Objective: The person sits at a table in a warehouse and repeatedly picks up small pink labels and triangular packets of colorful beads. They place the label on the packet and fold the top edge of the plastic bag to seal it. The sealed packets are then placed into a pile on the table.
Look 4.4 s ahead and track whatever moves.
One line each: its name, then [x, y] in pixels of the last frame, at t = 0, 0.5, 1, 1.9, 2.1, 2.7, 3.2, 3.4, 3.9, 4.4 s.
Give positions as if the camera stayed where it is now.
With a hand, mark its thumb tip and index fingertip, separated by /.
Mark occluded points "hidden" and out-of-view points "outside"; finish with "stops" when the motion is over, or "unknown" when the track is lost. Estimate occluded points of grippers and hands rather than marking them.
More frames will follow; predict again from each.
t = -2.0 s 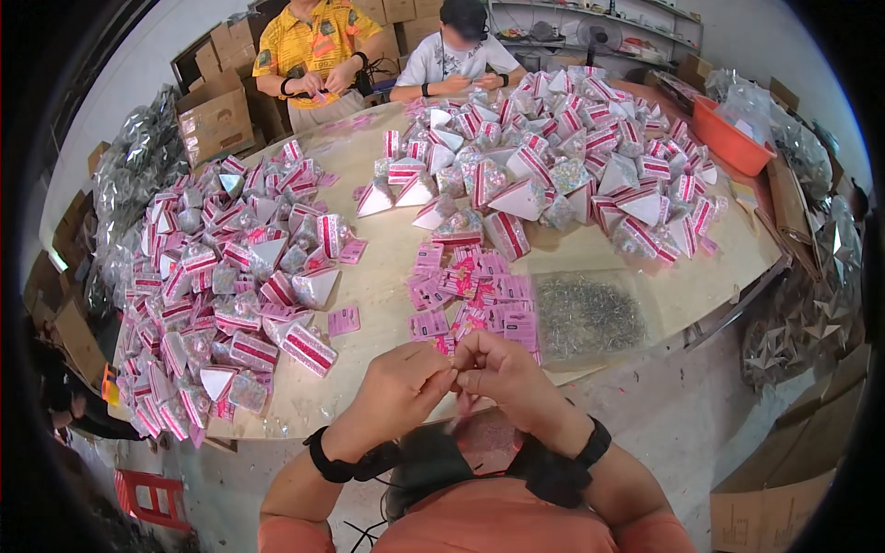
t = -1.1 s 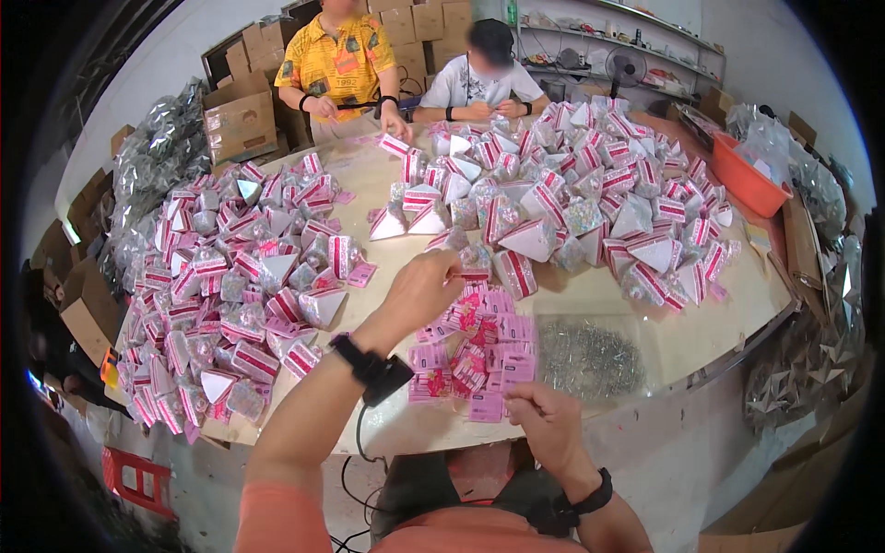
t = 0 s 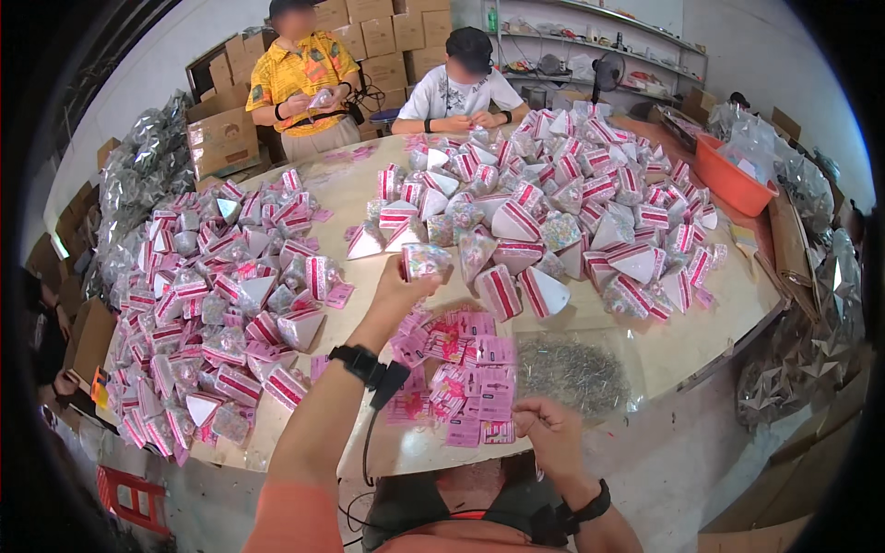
triangular packet with colorful beads: [425, 263] [396, 376] [368, 407] [369, 410] [370, 410] [374, 411] [381, 409] [385, 410] [384, 407] [397, 409]
left hand: [438, 279]/[420, 258] [419, 399]/[398, 348] [409, 429]/[377, 366] [419, 433]/[368, 372] unknown
right hand: [517, 416]/[512, 408] [459, 419]/[456, 404] [430, 433]/[426, 421] [440, 435]/[442, 435] [440, 436]/[441, 433] [441, 434]/[441, 429] [444, 432]/[444, 427] [445, 431]/[445, 426] [446, 430]/[444, 421] [460, 419]/[462, 404]

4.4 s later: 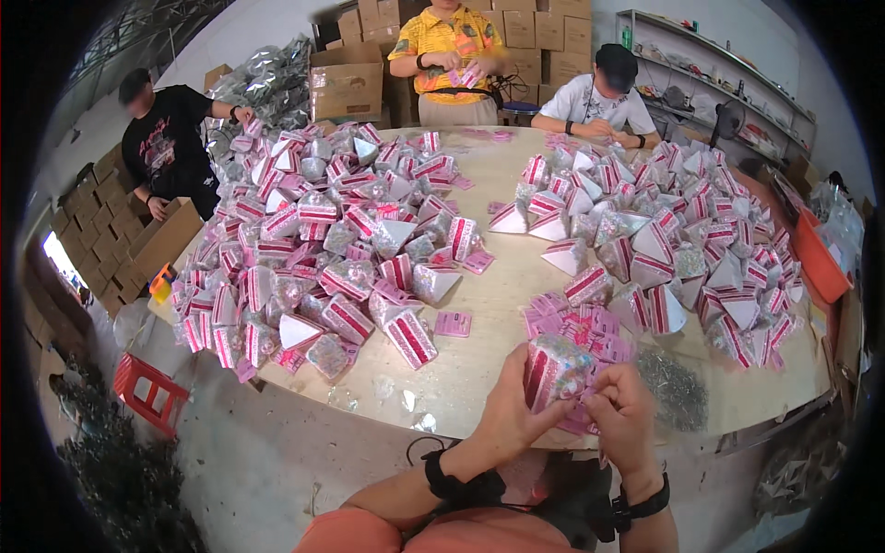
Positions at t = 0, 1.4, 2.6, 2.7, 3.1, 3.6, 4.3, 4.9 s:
small pink label: hidden [533, 382] [555, 364] [555, 367] [555, 380] [557, 375] [533, 369] [529, 375]
left hand: [563, 401]/[529, 345] [525, 409]/[534, 364] [553, 362]/[553, 350] [551, 364]/[552, 354] [552, 374]/[552, 362] [549, 372]/[555, 354] [527, 343]/[552, 352] [520, 336]/[560, 359]
right hand: [586, 400]/[592, 386] [663, 391]/[664, 389] [687, 369]/[690, 365] [684, 371]/[686, 371] [683, 377]/[684, 375] [682, 369]/[682, 364] [676, 368]/[678, 368] [685, 372]/[687, 370]

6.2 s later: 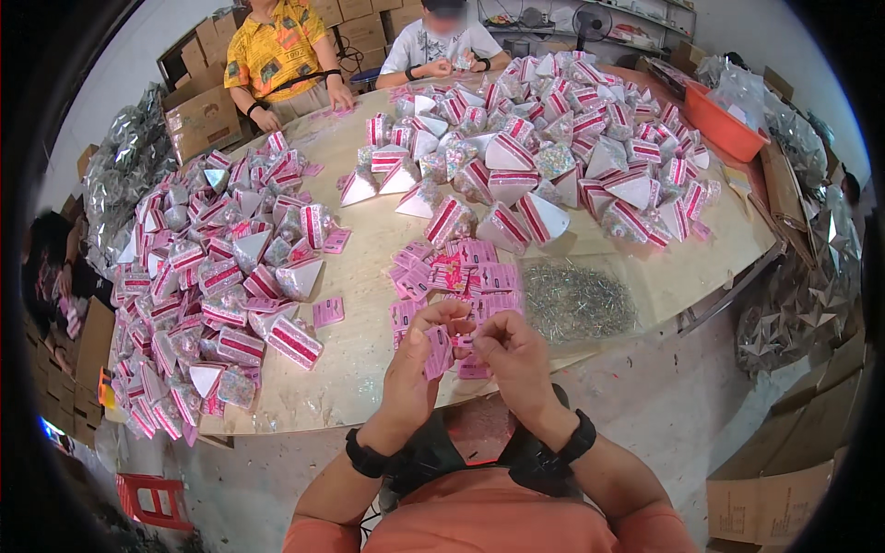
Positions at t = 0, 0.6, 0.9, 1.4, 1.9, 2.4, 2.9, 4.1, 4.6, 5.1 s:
small pink label: [437, 351] [439, 354] [435, 353] [447, 359] [439, 364] [458, 364] hidden [487, 429] hidden hidden
left hand: [413, 325]/[454, 305] [416, 330]/[454, 310] [410, 331]/[447, 308] [429, 341]/[457, 320] [422, 339]/[454, 342] [446, 359]/[449, 349] [474, 364]/[468, 349] [456, 403]/[441, 389] [458, 360]/[457, 378] [458, 230]/[445, 203]
right hand: [478, 342]/[482, 339] [473, 349]/[477, 344] [473, 352]/[478, 348] [471, 337]/[475, 335] [458, 344]/[464, 343] [471, 338]/[476, 331] [490, 339]/[497, 335] [459, 387]/[460, 396] [469, 377]/[471, 363] [509, 362]/[505, 346]

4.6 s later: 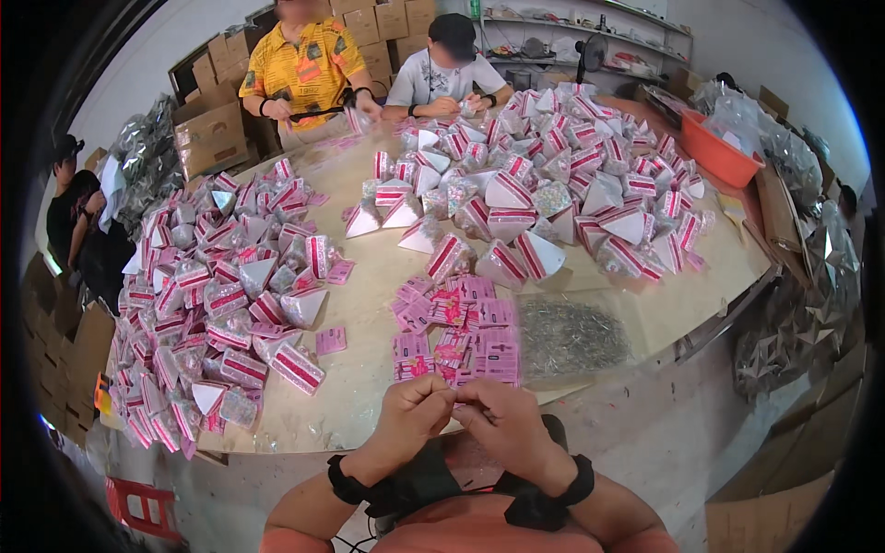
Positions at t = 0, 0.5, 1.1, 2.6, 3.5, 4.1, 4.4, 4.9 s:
triangular packet with colorful beads: [449, 259] [452, 254] [427, 232] [404, 338] [412, 339] [425, 339] [430, 337] [417, 338]
left hand: [448, 391]/[447, 409] [451, 265]/[439, 239] [443, 252]/[421, 230] [444, 372]/[380, 318] [448, 374]/[380, 324] [449, 374]/[391, 330] [449, 371]/[401, 326] [442, 372]/[388, 328]
right hand: [459, 408]/[460, 395] [498, 393]/[495, 379] [504, 387]/[502, 381] [458, 382]/[454, 367] [465, 371]/[457, 364] [474, 366]/[467, 364] [472, 362]/[470, 361] [463, 365]/[460, 358]

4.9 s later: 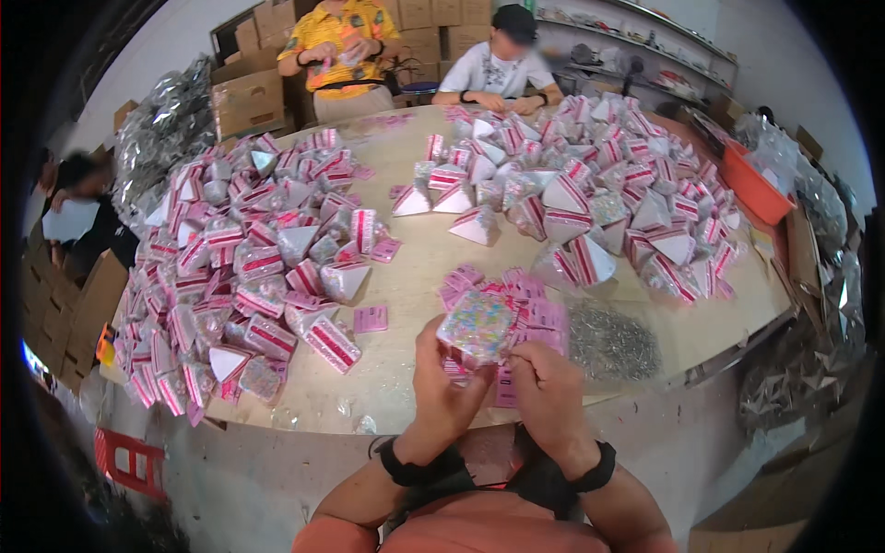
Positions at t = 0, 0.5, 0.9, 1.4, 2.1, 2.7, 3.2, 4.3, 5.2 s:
triangular packet with colorful beads: [477, 328] [471, 334] [389, 307] hidden hidden hidden hidden hidden hidden
small pink label: hidden hidden hidden [455, 363] [456, 352] [468, 356] [470, 360] [482, 366] [547, 386]
left hand: [493, 364]/[447, 314] [493, 368]/[449, 319] [400, 328]/[369, 298] [349, 328]/[330, 296] [456, 376]/[448, 330] [467, 382]/[457, 339] [472, 380]/[462, 337] [490, 394]/[485, 342] [561, 426]/[574, 366]
right hand: [520, 360]/[517, 353] [505, 362]/[510, 348] [518, 368]/[521, 351] [614, 361]/[612, 348] [642, 321]/[641, 313] [639, 324]/[636, 317] [650, 319]/[648, 311] [650, 308]/[649, 304] [609, 335]/[606, 326]

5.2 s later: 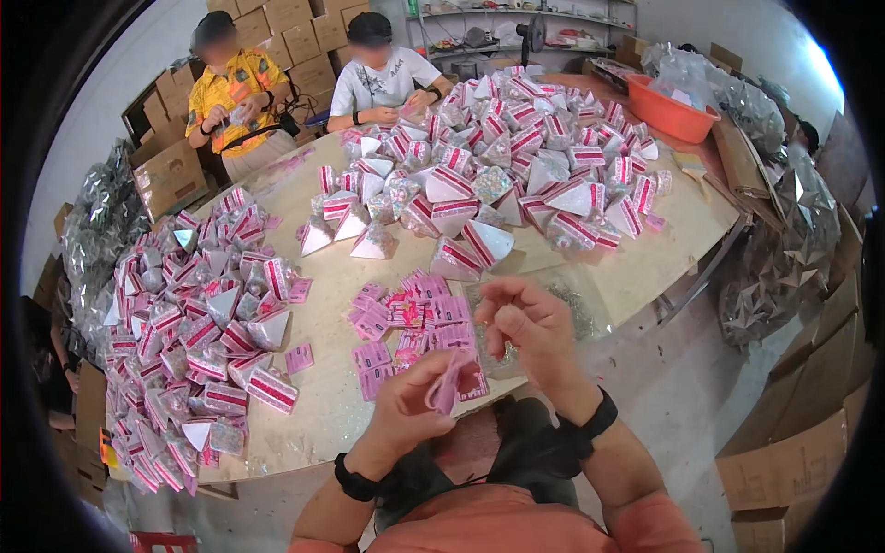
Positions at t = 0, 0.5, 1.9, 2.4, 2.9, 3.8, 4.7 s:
triangular packet with colorful beads: [455, 260] [455, 260] [455, 260] [455, 260] [455, 260] [455, 260] [339, 286]
small pink label: [447, 383] [431, 365] [470, 423] [485, 430] [497, 448] hidden hidden
left hand: [459, 421]/[466, 357] [442, 398]/[431, 342] [430, 384]/[421, 378] [432, 410]/[435, 375] [440, 395]/[431, 397] [429, 327]/[423, 312] [343, 308]/[314, 278]
right hand: [488, 318]/[483, 310] [496, 320]/[493, 316] [444, 375]/[442, 384] [445, 393]/[446, 402] [440, 400]/[437, 382] [486, 390]/[485, 383] [526, 381]/[524, 372]

